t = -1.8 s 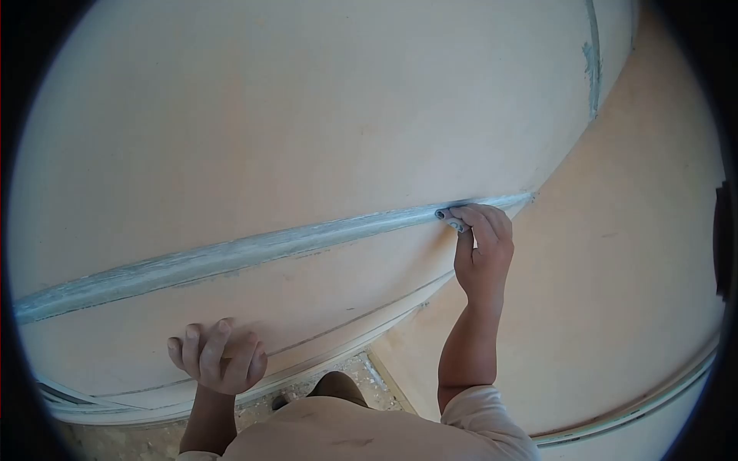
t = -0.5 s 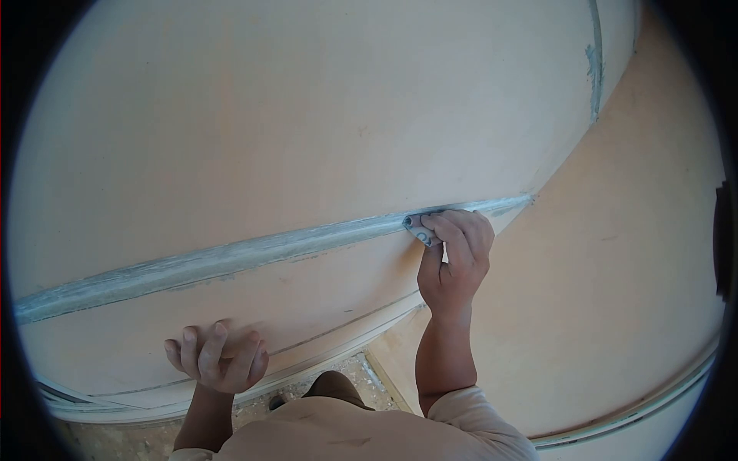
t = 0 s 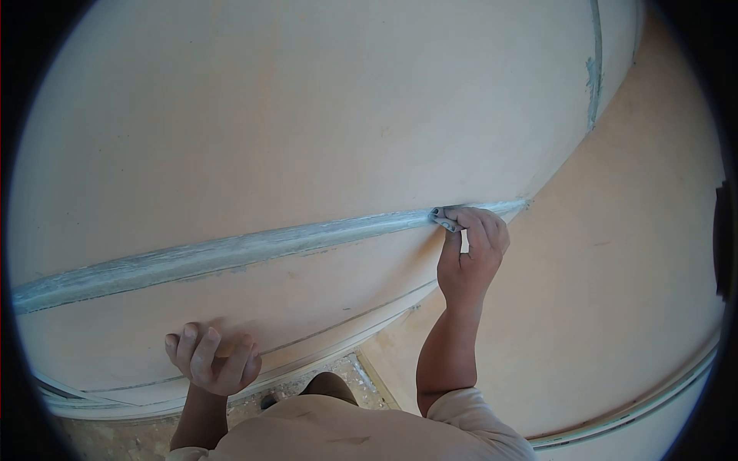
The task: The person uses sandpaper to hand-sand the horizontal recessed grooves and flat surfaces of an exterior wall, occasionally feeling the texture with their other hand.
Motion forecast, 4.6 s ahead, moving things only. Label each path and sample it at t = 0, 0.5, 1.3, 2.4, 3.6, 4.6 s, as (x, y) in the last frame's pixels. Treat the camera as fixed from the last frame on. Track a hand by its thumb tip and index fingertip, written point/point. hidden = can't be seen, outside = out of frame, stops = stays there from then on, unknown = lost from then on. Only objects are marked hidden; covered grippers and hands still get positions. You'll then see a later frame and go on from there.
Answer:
folded piece of sandpaper: (447, 217) (442, 219) (411, 228) (404, 227) (405, 226) (379, 228)
right hand: (452, 226)/(449, 215) (451, 227)/(445, 220) (423, 235)/(415, 224) (415, 233)/(409, 223) (405, 232)/(403, 225) (390, 236)/(381, 229)

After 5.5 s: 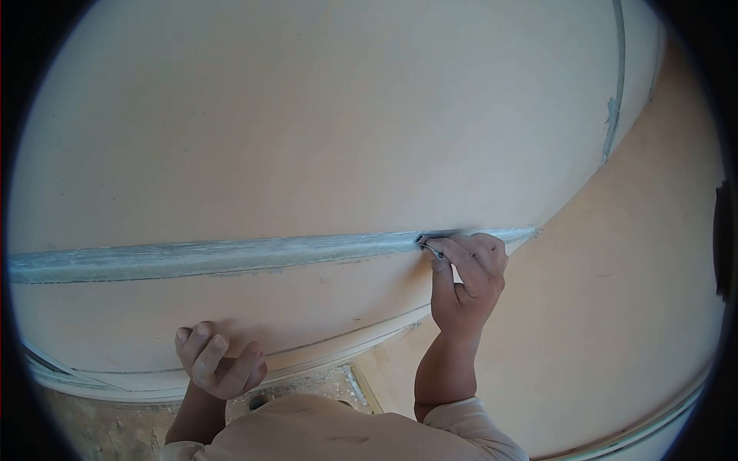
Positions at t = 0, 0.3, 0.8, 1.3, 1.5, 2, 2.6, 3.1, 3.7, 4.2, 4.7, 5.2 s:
folded piece of sandpaper: (434, 242) (415, 243) (444, 240) (456, 238) (441, 245) (437, 245) (421, 253) (428, 252) (473, 246) (481, 245) (452, 250) (468, 248)
left hand: (247, 351)/(254, 344) (248, 354)/(255, 347) (248, 356)/(248, 342) (270, 337)/(252, 321) (277, 328)/(249, 303) (240, 341)/(200, 322) (184, 357)/(129, 333) (180, 349)/(127, 328) (177, 357)/(102, 322) (167, 358)/(98, 329) (177, 363)/(108, 323) (183, 359)/(112, 319)
right hand: (429, 251)/(425, 243) (425, 253)/(421, 243) (440, 253)/(439, 241) (454, 247)/(458, 242) (424, 258)/(429, 244) (425, 269)/(432, 249) (422, 257)/(429, 244) (418, 254)/(429, 248) (465, 248)/(476, 245) (478, 253)/(486, 240) (455, 263)/(457, 243) (461, 254)/(466, 242)

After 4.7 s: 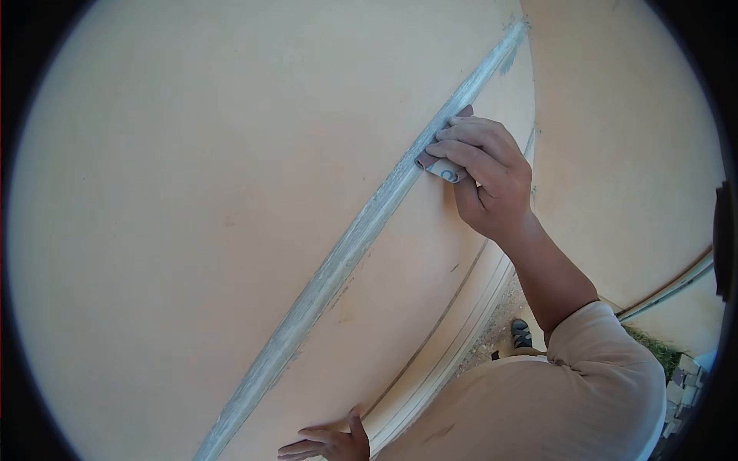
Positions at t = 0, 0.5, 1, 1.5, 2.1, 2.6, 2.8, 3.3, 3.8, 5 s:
folded piece of sandpaper: (444, 157) (459, 134) (410, 193) (429, 167) (437, 150) (423, 176) (460, 121) (441, 153) (472, 98) (470, 82)
left hand: (360, 412)/(292, 432) (362, 407)/(292, 428) (358, 412)/(284, 437) (360, 411)/(282, 436) (347, 412)/(276, 436) (345, 414)/(279, 437) (348, 410)/(285, 436) (347, 415)/(277, 440) (341, 410)/(273, 437) unknown
right hand: (463, 161)/(437, 149) (462, 145)/(448, 134) (421, 218)/(410, 214) (434, 157)/(437, 158) (444, 149)/(452, 148) (424, 179)/(435, 180) (468, 118)/(464, 119) (431, 176)/(436, 179) (473, 100)/(475, 99) (468, 103)/(474, 81)

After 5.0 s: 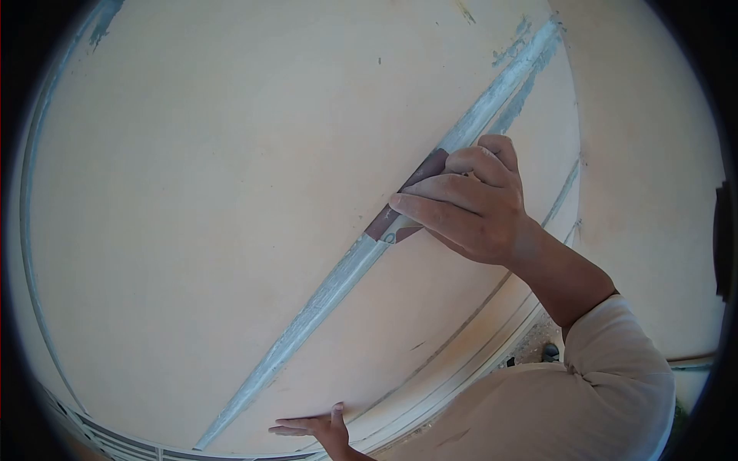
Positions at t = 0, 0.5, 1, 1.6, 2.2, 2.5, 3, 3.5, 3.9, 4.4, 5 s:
folded piece of sandpaper: (406, 198) (403, 205) (436, 163) (395, 213) (367, 249) (379, 241) (369, 246) (401, 212) (449, 155) (484, 111) (469, 306)
right hand: (401, 227)/(406, 203) (398, 241)/(397, 218) (422, 196)/(427, 180) (393, 239)/(395, 220) (365, 279)/(363, 263) (376, 271)/(377, 257) (374, 271)/(373, 250) (400, 235)/(407, 215) (445, 177)/(448, 157) (498, 117)/(499, 105) (469, 309)/(475, 302)

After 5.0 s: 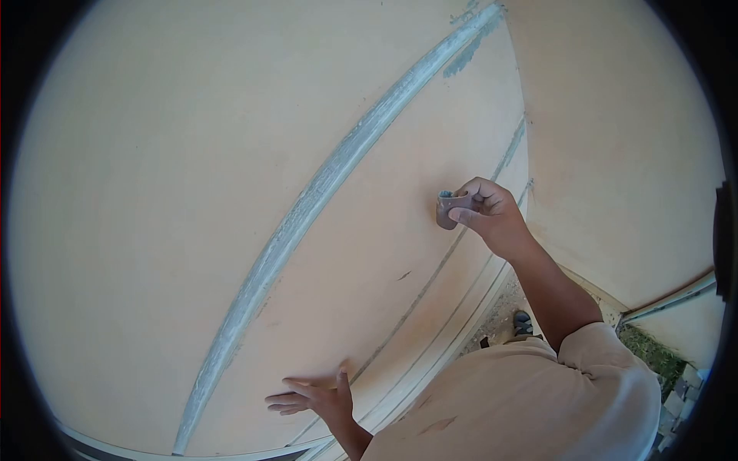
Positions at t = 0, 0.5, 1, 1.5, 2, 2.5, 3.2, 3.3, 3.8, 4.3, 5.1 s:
folded piece of sandpaper: (452, 209) (445, 260) (460, 252) (521, 191) (526, 177) (476, 90) (405, 99) (405, 104) (443, 59) (451, 46) (481, 23)
left hand: (342, 366)/(276, 383) (346, 373)/(304, 374) (464, 284)/(437, 262) (509, 212)/(502, 197) (538, 239)/(532, 203) (339, 306)/(329, 296) (316, 317)/(307, 309) (315, 316)/(308, 306) (310, 317)/(302, 311) stops
right hand: (452, 212)/(457, 203) (458, 275)/(450, 277) (474, 274)/(468, 271) (542, 206)/(537, 197) (531, 189)/(528, 181) (497, 103)/(493, 89) (429, 111)/(405, 90) (428, 118)/(402, 100) (431, 84)/(436, 66) (459, 66)/(455, 54) (483, 40)/(480, 30)

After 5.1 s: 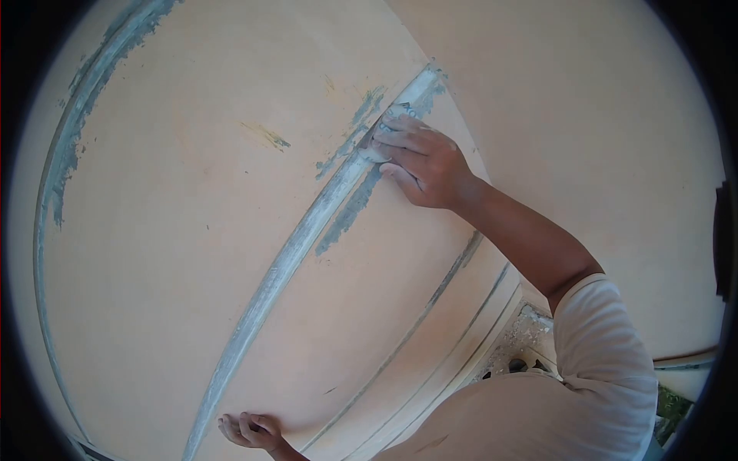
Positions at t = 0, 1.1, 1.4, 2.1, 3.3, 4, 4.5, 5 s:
folded piece of sandpaper: (384, 134) (384, 133) (322, 213) (239, 349) (201, 422) (188, 460) stops
left hand: (248, 418)/(240, 414) (248, 418)/(240, 414) (250, 417)/(242, 415) (274, 439)/(253, 435) (268, 449)/(244, 445) outside stops
right hand: (387, 161)/(382, 148) (380, 162)/(374, 151) (329, 241)/(319, 226) (245, 367)/(244, 341) (214, 435)/(206, 415) outside/(190, 456) stops

